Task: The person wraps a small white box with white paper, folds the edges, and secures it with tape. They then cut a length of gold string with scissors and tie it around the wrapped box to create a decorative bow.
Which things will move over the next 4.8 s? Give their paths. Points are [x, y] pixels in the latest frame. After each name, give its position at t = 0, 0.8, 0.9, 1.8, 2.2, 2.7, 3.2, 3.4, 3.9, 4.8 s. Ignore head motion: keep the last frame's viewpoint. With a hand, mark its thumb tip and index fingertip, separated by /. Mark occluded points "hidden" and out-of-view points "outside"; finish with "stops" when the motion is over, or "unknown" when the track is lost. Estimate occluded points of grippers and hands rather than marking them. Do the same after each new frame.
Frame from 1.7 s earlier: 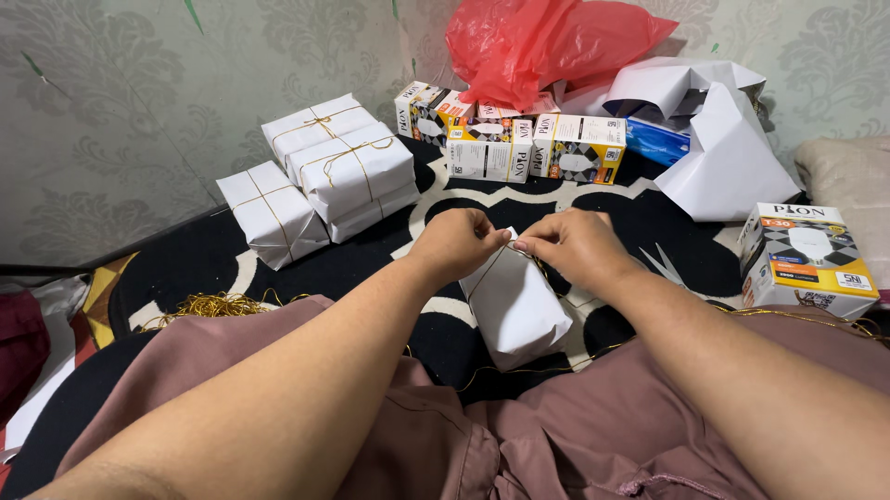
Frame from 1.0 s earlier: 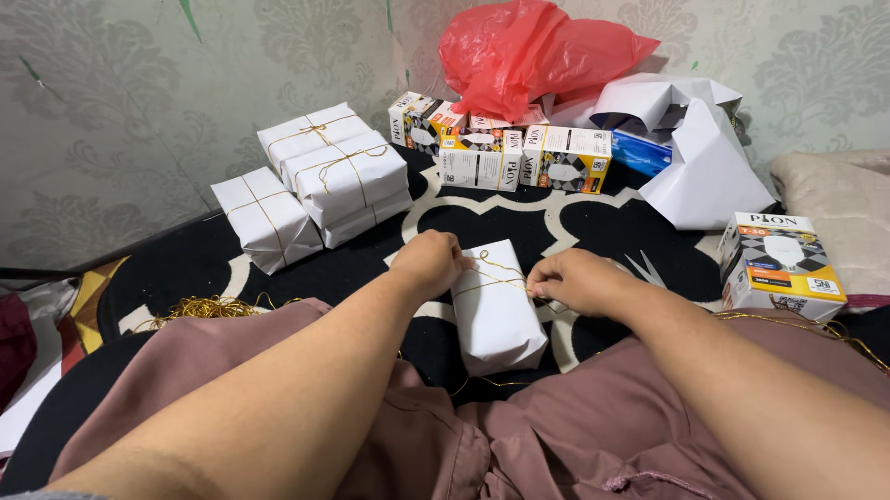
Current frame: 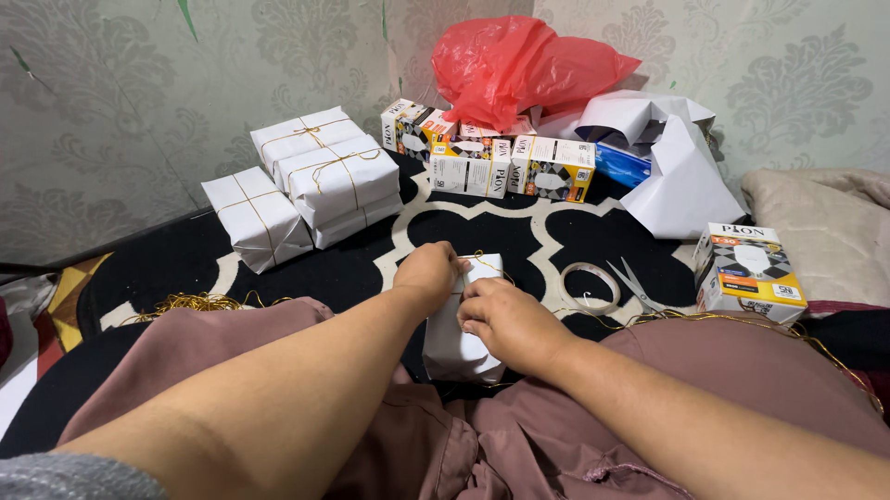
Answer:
small white paper-wrapped box: [463, 319] [468, 327] [469, 327] [466, 319] [465, 301] [461, 267] [438, 244] [422, 249] [421, 269] [473, 328]
gold string: [464, 278] [462, 299] [462, 300] [466, 291] [473, 270] [466, 234] [459, 209] [446, 220] [428, 273] [485, 301]
left hand: [467, 264]/[452, 269] [463, 327]/[460, 302] [466, 321]/[460, 303] [455, 297]/[452, 288] [439, 269]/[442, 274] [424, 247]/[429, 252] [411, 241]/[414, 241] [394, 251]/[406, 244] [391, 262]/[388, 264] [475, 290]/[471, 287]
right hand: [464, 327]/[463, 324] [467, 329]/[462, 327] [463, 329]/[461, 330] [505, 296]/[517, 267] [506, 298]/[505, 291] [555, 232]/[540, 240] [536, 265]/[520, 278] [510, 258]/[502, 271] [457, 328]/[455, 333] [493, 298]/[490, 316]

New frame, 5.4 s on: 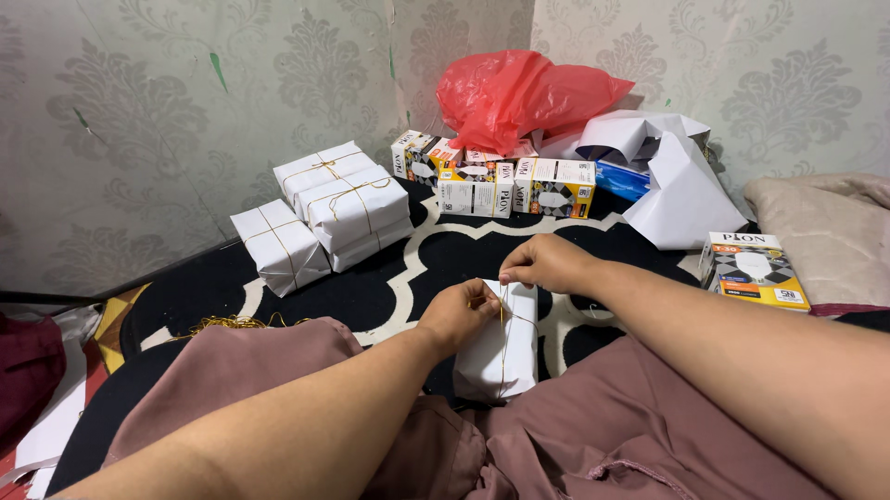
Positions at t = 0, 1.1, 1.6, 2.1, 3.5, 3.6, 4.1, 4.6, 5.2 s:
gold string: [502, 303] [507, 314] stops
right hand: [505, 280]/[503, 281] [501, 294]/[505, 313] [510, 319]/[512, 321] [507, 330]/[516, 328] [504, 318]/[508, 316] [506, 318]/[509, 316] [512, 315]/[511, 311] stops

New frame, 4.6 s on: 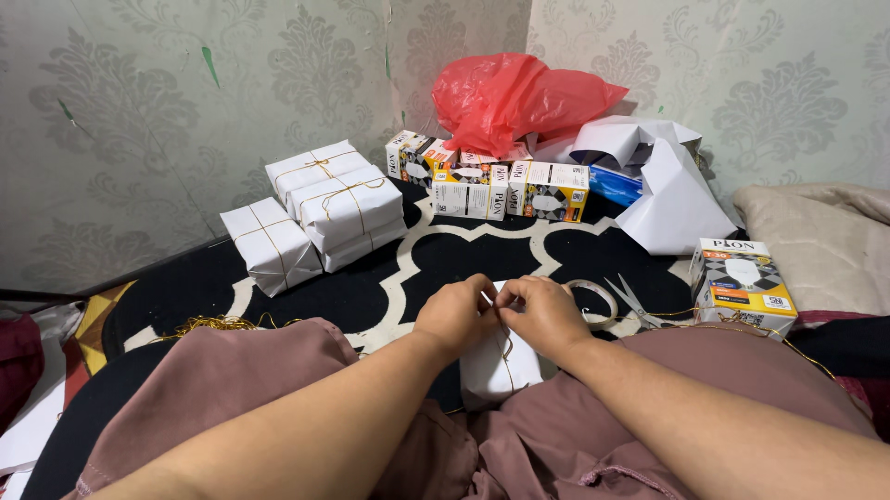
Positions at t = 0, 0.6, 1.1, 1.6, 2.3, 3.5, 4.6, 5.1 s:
small white paper-wrapped box: [499, 346] [495, 347] [497, 346] [490, 348] [490, 348] [471, 341] stops
gold string: [502, 319] [496, 316] [496, 314] [491, 316] [491, 315] [472, 313] [495, 318] [499, 309]
left hand: [496, 315]/[490, 300] [498, 315]/[486, 299] [493, 311]/[490, 304] [486, 303]/[493, 303] [486, 305]/[490, 311] [462, 303]/[449, 299] [488, 317]/[488, 317] [488, 305]/[484, 313]
right hand: [503, 314]/[505, 308] [499, 315]/[503, 310] [499, 310]/[503, 306] [494, 311]/[501, 306] [492, 312]/[499, 310] [513, 316]/[512, 317] [523, 299]/[517, 307] [611, 239]/[603, 257]

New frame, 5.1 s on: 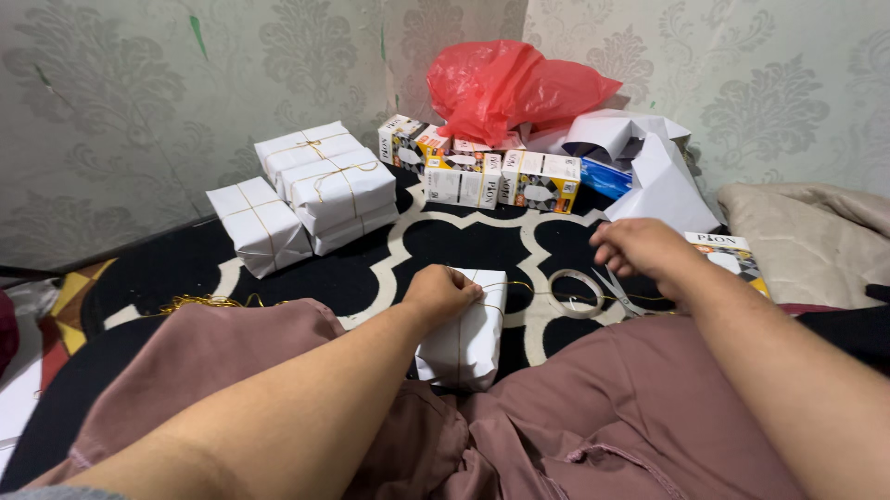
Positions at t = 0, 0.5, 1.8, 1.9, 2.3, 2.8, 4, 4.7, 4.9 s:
black-handled scissors: [623, 297] [623, 297] [667, 272] [673, 263] [553, 308] [529, 294] [516, 290] [561, 256] [577, 271]
left hand: [479, 290]/[474, 298] [485, 293]/[478, 300] [491, 293]/[486, 304] [489, 293]/[482, 302] [491, 291]/[485, 301] [494, 291]/[486, 302] [503, 283]/[497, 307] [504, 289]/[505, 310] [480, 258]/[493, 280]
right hand: [603, 228]/[594, 245] [576, 347]/[593, 349] [667, 293]/[690, 275] [681, 281]/[707, 265] [585, 279]/[559, 343] [534, 270]/[521, 307] [535, 267]/[523, 312] [548, 251]/[557, 279] [565, 277]/[582, 291]

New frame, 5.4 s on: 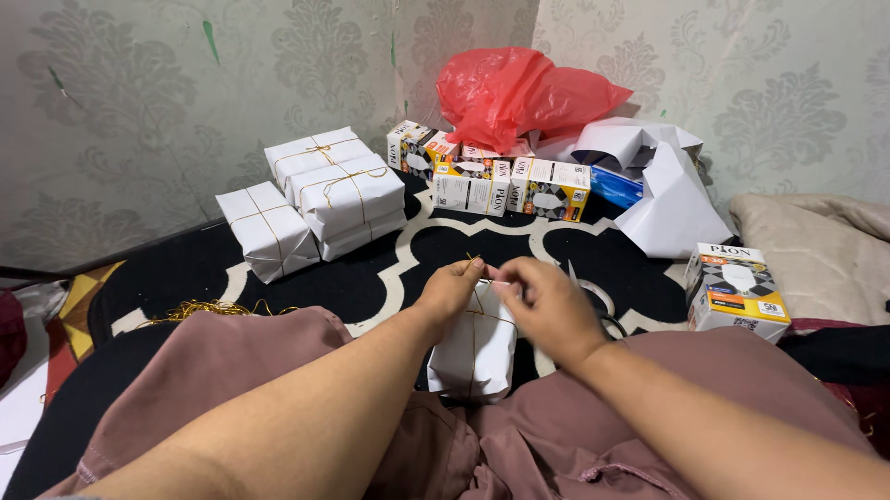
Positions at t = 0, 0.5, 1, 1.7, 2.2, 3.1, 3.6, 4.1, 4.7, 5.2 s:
gold string: [478, 296] [478, 302] [479, 306] [484, 292] [503, 301] [487, 295] stops
left hand: [480, 261]/[496, 277] [475, 258]/[495, 278] [474, 258]/[497, 278] [483, 260]/[492, 278] [497, 306]/[492, 303] [488, 280]/[482, 288] [489, 277]/[483, 286] [487, 275]/[480, 281] [486, 278]/[478, 281] [495, 279]/[489, 285]
right hand: [499, 292]/[504, 276] [533, 276]/[537, 261] [608, 249]/[644, 235] [494, 294]/[489, 297] [513, 299]/[517, 314] [492, 309]/[493, 295] [493, 305]/[492, 300] [495, 314]/[485, 306] [479, 324]/[485, 315] [480, 319]/[482, 315]

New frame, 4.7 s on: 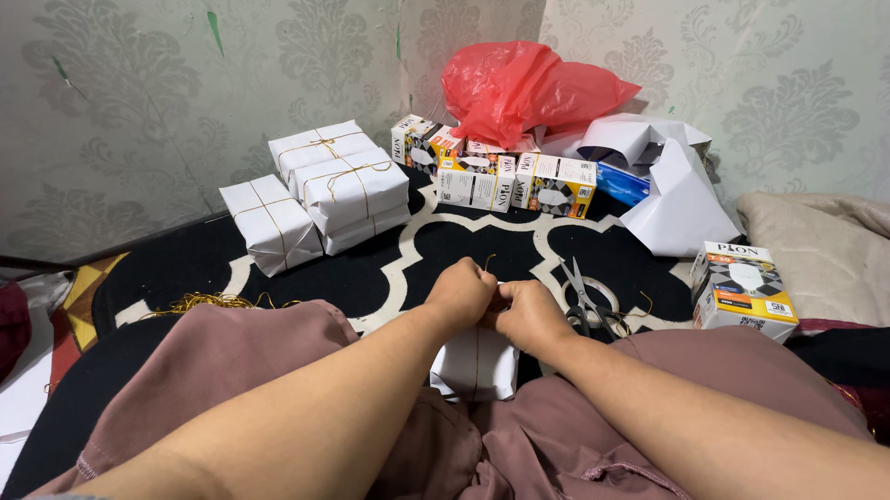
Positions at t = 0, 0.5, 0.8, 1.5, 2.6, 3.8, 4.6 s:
gold string: [489, 289] [490, 290] [479, 298] [489, 305] [490, 309] [483, 308] [484, 304]
left hand: [486, 274]/[478, 277] [496, 275]/[489, 282] [471, 263]/[466, 265] [480, 319]/[480, 294] [485, 317]/[479, 310] [485, 320]/[474, 298] [486, 310]/[484, 306]
right hand: [479, 320]/[485, 312] [479, 315]/[482, 311] [484, 311]/[478, 305] [490, 307]/[488, 301] [493, 305]/[496, 297] [487, 314]/[489, 310] [489, 304]/[489, 306]

